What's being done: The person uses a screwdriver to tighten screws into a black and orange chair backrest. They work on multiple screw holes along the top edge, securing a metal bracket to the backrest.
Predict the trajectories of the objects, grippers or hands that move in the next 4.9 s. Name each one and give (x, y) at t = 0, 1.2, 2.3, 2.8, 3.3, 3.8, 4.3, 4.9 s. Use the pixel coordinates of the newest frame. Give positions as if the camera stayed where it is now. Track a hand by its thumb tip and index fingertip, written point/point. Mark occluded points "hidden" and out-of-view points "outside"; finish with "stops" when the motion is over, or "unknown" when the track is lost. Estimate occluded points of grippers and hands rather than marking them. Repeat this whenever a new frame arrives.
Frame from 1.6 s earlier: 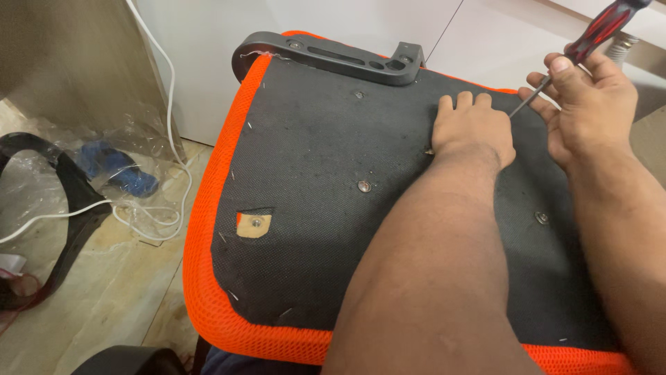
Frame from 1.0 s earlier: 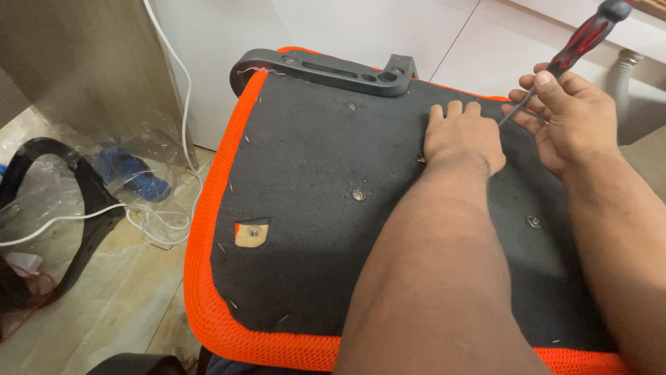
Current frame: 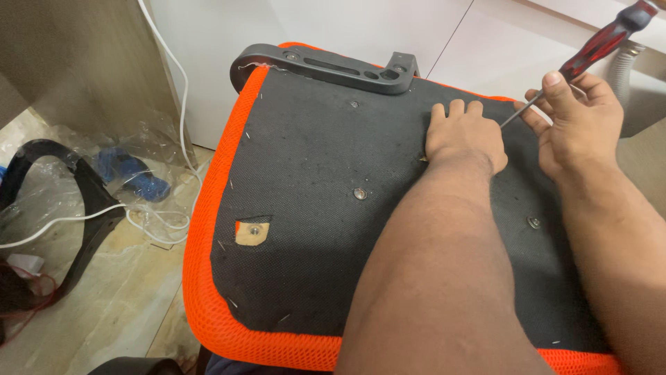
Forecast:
red and black screwdriver: (569, 70) (553, 65) (553, 61) (557, 58) (557, 56) (586, 70) (556, 114) (550, 113)
left hand: (493, 154)/(484, 143) (490, 147)/(483, 136) (495, 131)/(487, 122) (495, 127)/(488, 124) (493, 128)/(487, 124) (499, 144)/(488, 131) (505, 130)/(488, 124) (506, 139)/(484, 125)
right hand: (550, 75)/(560, 74) (526, 87)/(536, 75) (535, 81)/(545, 69) (545, 68)/(543, 63) (554, 66)/(547, 59) (602, 73)/(581, 66) (547, 97)/(548, 106) (538, 93)/(539, 102)

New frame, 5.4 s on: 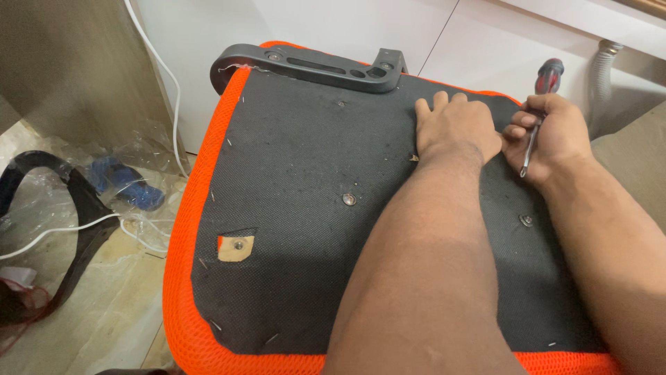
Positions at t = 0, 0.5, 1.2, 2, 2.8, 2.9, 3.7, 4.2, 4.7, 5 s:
left hand: (487, 133)/(477, 128) (487, 135)/(476, 128) (486, 136)/(476, 129) (478, 135)/(469, 127) (483, 133)/(468, 126) (484, 131)/(468, 123) (484, 137)/(472, 130) (489, 133)/(486, 122) (486, 149)/(482, 133) (487, 135)/(487, 134)
right hand: (533, 96)/(534, 104) (535, 99)/(535, 107) (542, 105)/(536, 107) (525, 102)/(524, 105) (525, 96)/(526, 102) (524, 95)/(522, 101) (525, 93)/(523, 98) (539, 97)/(534, 106) (526, 106)/(522, 114) (530, 97)/(520, 107)

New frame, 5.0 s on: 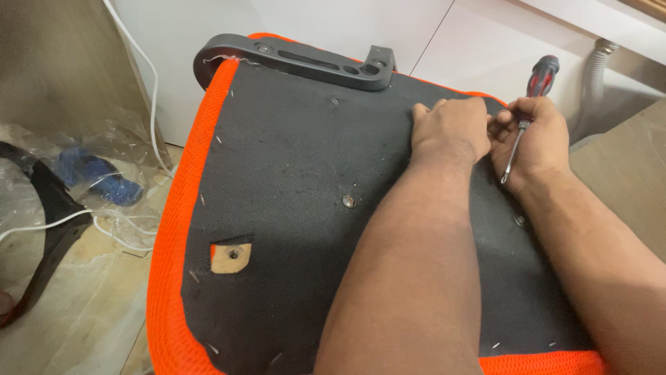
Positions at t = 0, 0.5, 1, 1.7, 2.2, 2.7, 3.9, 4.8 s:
red and black screwdriver: (526, 117) (528, 116) (536, 123) (530, 121) (530, 121) (540, 120) (539, 122) (555, 121)
left hand: (479, 135)/(479, 134) (484, 119)/(468, 119) (484, 122)/(471, 116) (488, 136)/(487, 131) (492, 128)/(480, 121) (476, 132)/(478, 105) (481, 135)/(488, 108) (482, 141)/(480, 135)
right hand: (522, 98)/(512, 108) (524, 101)/(516, 109) (536, 105)/(527, 114) (532, 100)/(521, 109) (528, 99)/(517, 107) (533, 104)/(529, 113) (533, 106)/(530, 113) (552, 108)/(545, 114)

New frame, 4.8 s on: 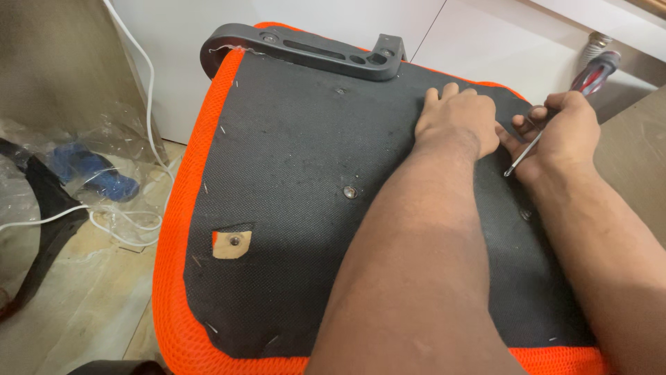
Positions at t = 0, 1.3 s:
left hand: (484, 133)/(482, 128) (493, 122)/(490, 110)

